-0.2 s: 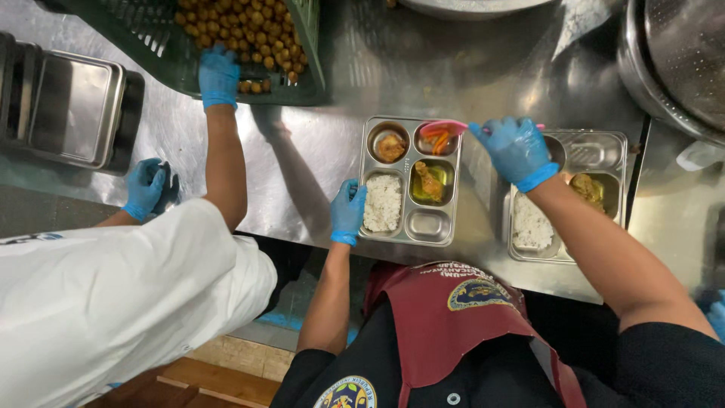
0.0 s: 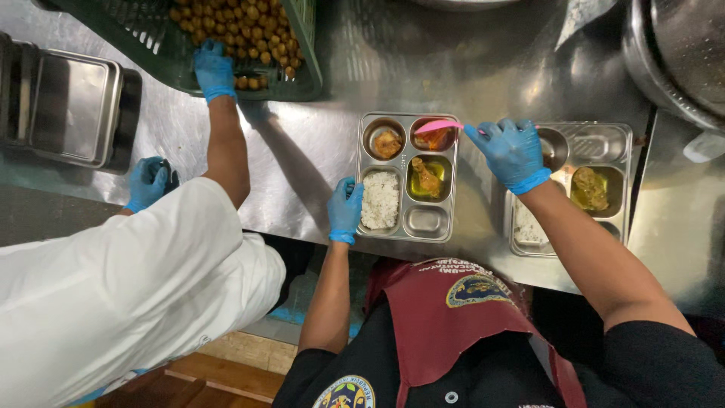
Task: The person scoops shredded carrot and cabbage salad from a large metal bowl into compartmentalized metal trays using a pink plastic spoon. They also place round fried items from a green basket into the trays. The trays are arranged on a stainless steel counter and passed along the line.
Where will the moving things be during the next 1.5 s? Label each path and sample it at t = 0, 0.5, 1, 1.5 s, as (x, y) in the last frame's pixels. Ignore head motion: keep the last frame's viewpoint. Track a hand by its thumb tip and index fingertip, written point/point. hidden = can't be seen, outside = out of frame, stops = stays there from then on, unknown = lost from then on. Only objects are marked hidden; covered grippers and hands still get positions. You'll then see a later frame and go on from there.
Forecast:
pink plastic spoon: (451, 126) (439, 128) (432, 132) (468, 93)
metal compartment tray with rice, chicken and salad: (406, 177) (395, 179) (386, 183) (360, 183)
left hand: (360, 186)/(354, 182) (349, 189)/(345, 184) (338, 189)/(332, 184) (350, 197)/(349, 189)
right hand: (487, 136)/(469, 125) (475, 140)/(460, 131) (464, 145)/(454, 133) (501, 121)/(498, 104)

